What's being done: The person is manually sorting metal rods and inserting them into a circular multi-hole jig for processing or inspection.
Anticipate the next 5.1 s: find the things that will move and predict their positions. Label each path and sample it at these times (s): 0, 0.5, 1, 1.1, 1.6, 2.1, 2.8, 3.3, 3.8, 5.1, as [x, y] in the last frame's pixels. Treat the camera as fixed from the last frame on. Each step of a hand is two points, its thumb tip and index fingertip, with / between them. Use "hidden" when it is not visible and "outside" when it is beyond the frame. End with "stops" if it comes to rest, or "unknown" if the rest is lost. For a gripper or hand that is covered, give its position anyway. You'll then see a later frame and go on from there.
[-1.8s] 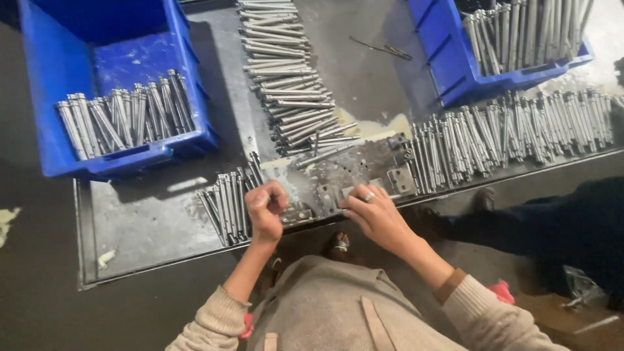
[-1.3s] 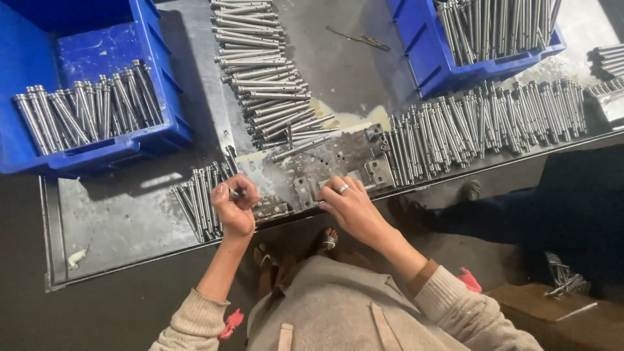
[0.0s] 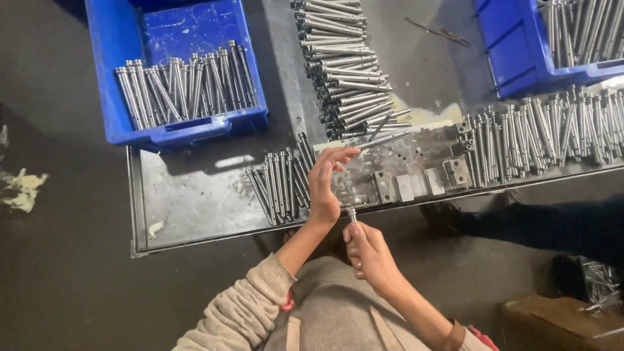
bundle of steel tubes: hidden hidden hidden hidden hidden hidden [194, 86] [194, 86] [203, 88] [173, 60]
steel tube: [357, 237] [358, 241] [373, 237] [376, 240] [427, 188] [509, 170] hidden hidden hidden hidden
left hand: [328, 163]/[358, 153] [334, 161]/[362, 160] [334, 159]/[360, 162] [335, 159]/[360, 162] [333, 156]/[357, 160] [339, 158]/[352, 161] [248, 81]/[165, 57] [245, 80]/[159, 55] [238, 83]/[159, 54] [198, 57]/[175, 45]
right hand: [355, 221]/[347, 243] [354, 212]/[354, 237] [370, 212]/[370, 235] [371, 210]/[370, 234] [406, 197]/[406, 192] [489, 168]/[485, 164] [463, 157]/[464, 141] [433, 157]/[426, 148] [437, 164]/[430, 156] [396, 169]/[388, 167]

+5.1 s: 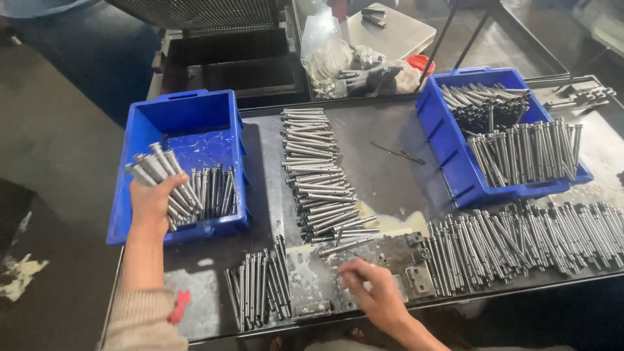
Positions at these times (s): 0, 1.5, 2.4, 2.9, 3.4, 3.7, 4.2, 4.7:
bundle of steel tubes: [166, 185] [283, 272] [284, 278] [312, 278] [294, 277] [292, 272] [285, 277] [285, 276]
steel tube: hidden outside outside [308, 170] hidden hidden hidden hidden
steel tube: hidden hidden hidden hidden [328, 275] [342, 261] outside outside
left hand: [187, 180]/[172, 173] [308, 276]/[298, 260] [308, 286]/[298, 270] [330, 284]/[318, 263] [323, 280]/[303, 258] [317, 276]/[299, 251] [312, 282]/[297, 269] [315, 282]/[299, 272]
right hand: [346, 276]/[340, 274] [315, 320]/[309, 345] [311, 323]/outside [311, 182]/[302, 174] [328, 281]/[315, 273] [341, 261]/[339, 266] [315, 322]/[310, 349] [313, 316]/[307, 338]

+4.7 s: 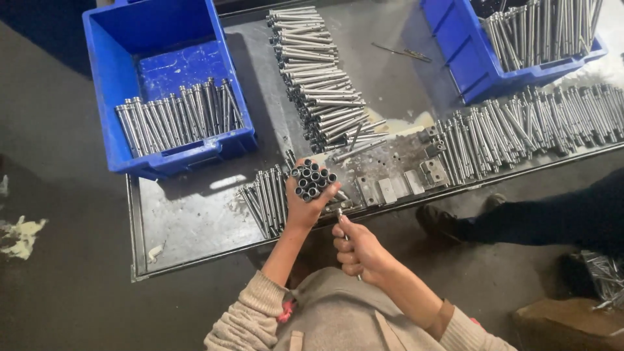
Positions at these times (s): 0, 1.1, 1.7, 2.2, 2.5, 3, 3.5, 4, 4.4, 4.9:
bundle of steel tubes: [311, 180] [328, 184] [319, 183] [322, 185] [319, 185] [317, 182] [323, 176] [318, 182] [327, 181] [315, 180]
steel tube: hidden [350, 180] [357, 232] [348, 245] [352, 245] [369, 245] [401, 185] [419, 194] [469, 143] hidden
left hand: [339, 184]/[322, 177] [355, 184]/[339, 168] [347, 185]/[330, 171] [350, 190]/[333, 175] [346, 188]/[331, 178] [348, 183]/[332, 173] [350, 176]/[338, 173] [346, 178]/[333, 170] [362, 187]/[339, 168] [340, 181]/[330, 175]
right hand: [341, 216]/[338, 235] [357, 183]/[341, 177] [357, 217]/[344, 227] [343, 225]/[336, 241] [347, 225]/[347, 248] [359, 234]/[358, 240] [379, 194]/[381, 193] [401, 192]/[401, 189] [447, 145]/[454, 127] [347, 223]/[341, 243]

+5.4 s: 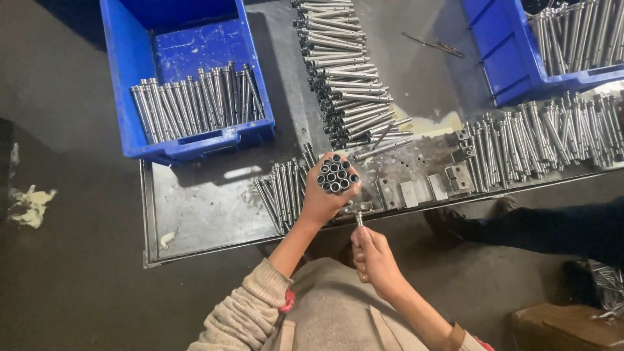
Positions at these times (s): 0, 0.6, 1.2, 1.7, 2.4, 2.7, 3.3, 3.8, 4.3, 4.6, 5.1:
bundle of steel tubes: [335, 175] [333, 174] [354, 174] [352, 176] [342, 175] [344, 174] [342, 173] [346, 178] [346, 176] [355, 177] [356, 184]
steel tube: [364, 244] [370, 251] [427, 205] hidden hidden hidden hidden hidden hidden hidden hidden
steel tube: hidden hidden hidden hidden [366, 246] [368, 246] [366, 238] [366, 246] [390, 191] [342, 43] hidden
left hand: [360, 180]/[350, 168] [362, 180]/[350, 169] [377, 174]/[368, 164] [387, 182]/[366, 162] [365, 185]/[360, 166] [366, 185]/[361, 167] [364, 173]/[360, 169] [368, 174]/[363, 168] [372, 169]/[363, 166] [376, 172]/[368, 164] [373, 177]/[370, 165]
right hand: [361, 223]/[361, 246] [367, 246]/[361, 242] [407, 211]/[410, 211] [434, 165]/[444, 138] [360, 214]/[354, 233] [360, 214]/[356, 235] [363, 224]/[357, 244] [362, 215]/[357, 237] [392, 182]/[388, 201] [336, 48]/[328, 34] [376, 184]/[365, 179]

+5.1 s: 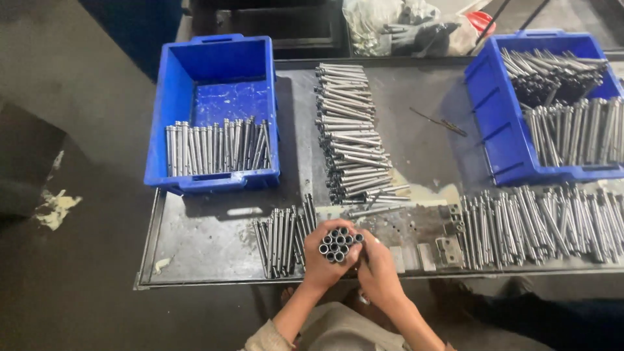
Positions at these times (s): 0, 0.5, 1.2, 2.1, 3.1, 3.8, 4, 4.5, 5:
bundle of steel tubes: [337, 244] [325, 238] [348, 239] [335, 231] [321, 232] [330, 232] [333, 236] [337, 238] [337, 249]
steel tube: [359, 239] [345, 305] [408, 254] [414, 258] hidden hidden hidden hidden hidden
steel tube: hidden hidden hidden hidden [345, 294] [333, 302] [354, 317] [410, 255] hidden
left hand: [355, 240]/[352, 228] [346, 238]/[341, 234] [367, 242]/[359, 235] [356, 233]/[351, 231] [344, 232]/[339, 234] [352, 236]/[345, 238] [356, 236]/[350, 237] [364, 239]/[356, 236] [366, 243]/[359, 235]
right hand: [361, 247]/[351, 240] [342, 281]/[336, 303] [392, 261]/[390, 253] [390, 265]/[395, 267] [352, 276]/[342, 294] [328, 296]/[334, 321] [349, 309]/[346, 312] [387, 264]/[393, 264] [498, 211]/[514, 192]

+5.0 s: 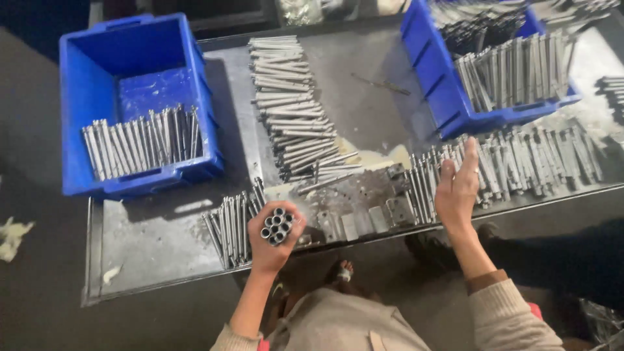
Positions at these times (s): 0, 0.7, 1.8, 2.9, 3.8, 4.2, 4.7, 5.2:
bundle of steel tubes: [277, 225] [261, 212] [272, 215] [274, 212] [269, 212] [271, 213] [269, 213] [272, 225]
steel tube: hidden [298, 284] [315, 279] [367, 229] [362, 228] [366, 228] [367, 242] [430, 173]
left hand: [306, 213]/[298, 207] [286, 211]/[276, 214] [298, 211]/[287, 211] [300, 209]/[294, 209] [294, 206]/[291, 209] [295, 206]/[292, 211] [293, 205]/[291, 211] [295, 214]/[290, 210]
right hand: [436, 159]/[449, 138] [293, 250]/[288, 273] [310, 243]/[302, 261] [339, 237]/[343, 233] [336, 236]/[344, 234] [337, 236]/[345, 232] [342, 248]/[344, 244] [410, 167]/[418, 154]

